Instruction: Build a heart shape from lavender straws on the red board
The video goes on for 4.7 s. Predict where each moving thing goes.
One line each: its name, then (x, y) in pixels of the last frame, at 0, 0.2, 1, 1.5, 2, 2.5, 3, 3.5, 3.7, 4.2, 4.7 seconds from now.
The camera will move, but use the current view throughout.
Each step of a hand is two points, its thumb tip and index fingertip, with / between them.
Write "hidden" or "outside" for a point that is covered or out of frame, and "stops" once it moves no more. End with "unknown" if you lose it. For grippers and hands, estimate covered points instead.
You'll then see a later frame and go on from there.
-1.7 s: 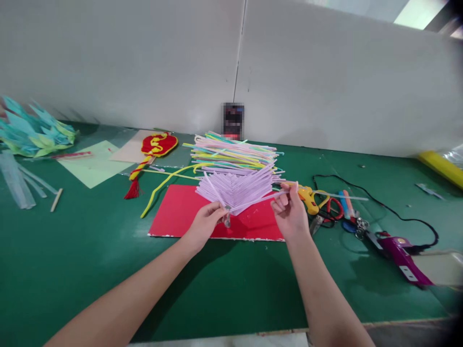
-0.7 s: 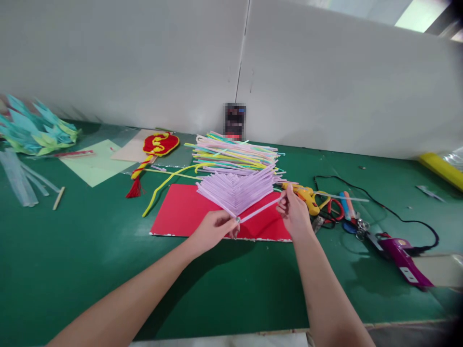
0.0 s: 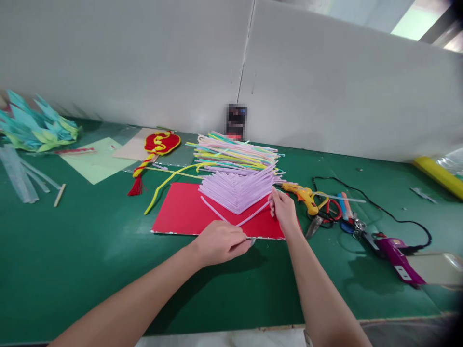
bent lavender straw: (242, 222) (249, 217) (244, 216) (243, 217) (242, 218) (268, 207) stops
left hand: (250, 242)/(240, 250) (247, 231)/(247, 230) (238, 224)/(237, 224) (239, 224)/(236, 224) (233, 220)/(235, 221) (232, 220)/(233, 220) (218, 209)/(224, 199) (206, 214)/(210, 204) (197, 203)/(204, 201) (198, 197)/(203, 202) (200, 195)/(202, 198)
right hand: (273, 187)/(270, 200) (272, 188)/(268, 199) (267, 191)/(270, 193) (262, 195)/(264, 196) (253, 202)/(255, 203) (237, 215)/(231, 200) (234, 216)/(230, 200) unknown

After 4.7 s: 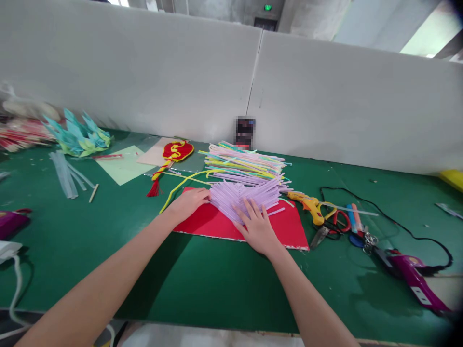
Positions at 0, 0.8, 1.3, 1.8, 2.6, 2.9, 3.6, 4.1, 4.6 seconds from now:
bent lavender straw: (273, 213) (272, 213) (244, 221) (244, 221) (244, 221) (244, 221) (244, 221) (242, 223) (243, 228)
yellow hot glue gun: (309, 203) (309, 203) (309, 203) (313, 198) (282, 195) (288, 197) (300, 204) stops
left hand: (209, 199)/(210, 201) (244, 237)/(246, 213) unknown
right hand: (236, 222)/(233, 207) (238, 224)/(239, 205) (311, 197)/(310, 198) (318, 202)/(318, 210) (276, 207)/(284, 207) (272, 210)/(286, 209) (292, 209)/(308, 211) (250, 224)/(245, 220) (248, 228)/(244, 229)

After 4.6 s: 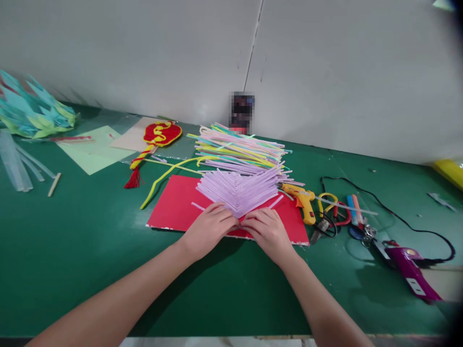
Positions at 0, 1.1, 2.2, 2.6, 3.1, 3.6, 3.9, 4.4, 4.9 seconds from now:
bent lavender straw: (239, 227) (239, 228) (237, 235) (237, 232) (239, 222) (239, 220) (245, 215) (248, 214) (248, 214)
left hand: (234, 225)/(236, 227) (236, 225)/(237, 229) (234, 231)/(234, 233) (233, 226)/(233, 229) (227, 216)/(233, 218) (232, 218)/(238, 207) (245, 244)/(247, 213) (244, 245)/(248, 214) unknown
right hand: (244, 225)/(240, 225) (244, 227)/(240, 229) (243, 234)/(239, 235) (243, 231)/(238, 231) (246, 220)/(241, 218) (249, 216)/(244, 216) (248, 216)/(247, 216) (268, 210)/(263, 202) (265, 212)/(264, 201)

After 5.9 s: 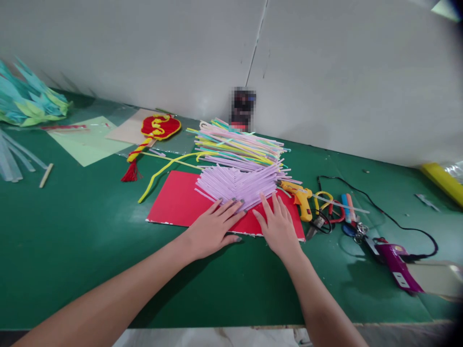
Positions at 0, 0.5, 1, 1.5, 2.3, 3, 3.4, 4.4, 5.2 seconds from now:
yellow hot glue gun: (300, 194) (300, 194) (300, 194) (300, 194) (300, 194) (300, 194) (298, 192) (311, 188) (279, 190)
right hand: (255, 212)/(262, 194) (254, 213)/(260, 195) (253, 214)/(261, 195) (255, 212)/(259, 194) (258, 210)/(260, 193) (286, 199)/(282, 192) (298, 195)/(306, 197) (311, 194)/(309, 205) (275, 205)/(284, 199)

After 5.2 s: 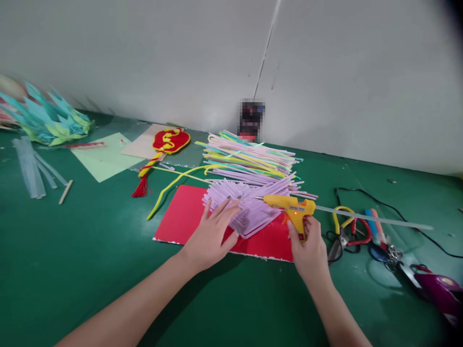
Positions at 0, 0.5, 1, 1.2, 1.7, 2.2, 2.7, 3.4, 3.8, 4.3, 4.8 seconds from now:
yellow hot glue gun: (294, 208) (294, 208) (294, 207) (296, 205) (303, 206) (304, 210) (307, 213) (291, 205) (300, 205) (304, 211) (303, 214)
left hand: (235, 231)/(243, 212) (227, 218)/(233, 198) (219, 210)/(224, 193) (215, 208)/(220, 192) (207, 203)/(212, 196) (209, 205)/(211, 207) (216, 212)/(216, 215) (223, 217)/(230, 201) (215, 208)/(220, 192) (209, 205)/(213, 207) (211, 210)/(215, 215)
right hand: (290, 224)/(300, 217) (286, 225)/(297, 217) (288, 222)/(300, 214) (291, 221)/(303, 214) (296, 220)/(309, 215) (302, 225)/(310, 219) (306, 229)/(316, 223) (288, 220)/(298, 212) (296, 221)/(306, 213) (304, 227)/(312, 219) (305, 231)/(310, 223)

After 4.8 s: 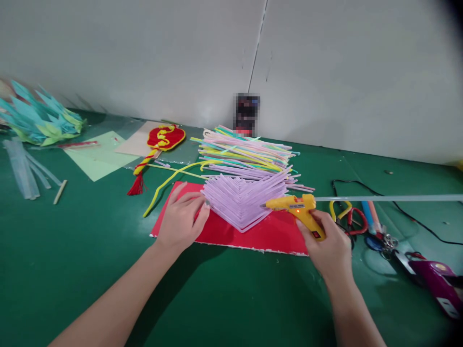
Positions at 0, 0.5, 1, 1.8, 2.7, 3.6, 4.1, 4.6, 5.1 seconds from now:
bent lavender straw: (243, 231) (243, 231) (247, 229) (254, 222) (248, 230) (248, 235) (245, 239) stops
yellow hot glue gun: (298, 206) (298, 212) (320, 200) (301, 194) (291, 218) (285, 224) stops
left hand: (206, 205)/(211, 210) (228, 223)/(229, 228) (241, 231)/(241, 227) (249, 257)/(256, 226) (239, 232)/(249, 217) (235, 229)/(248, 217) (237, 226)/(244, 225) stops
right hand: (301, 223)/(306, 215) (301, 227)/(307, 218) (310, 213)/(324, 208) (284, 211)/(294, 211) (280, 235)/(297, 221) (283, 241)/(292, 226) stops

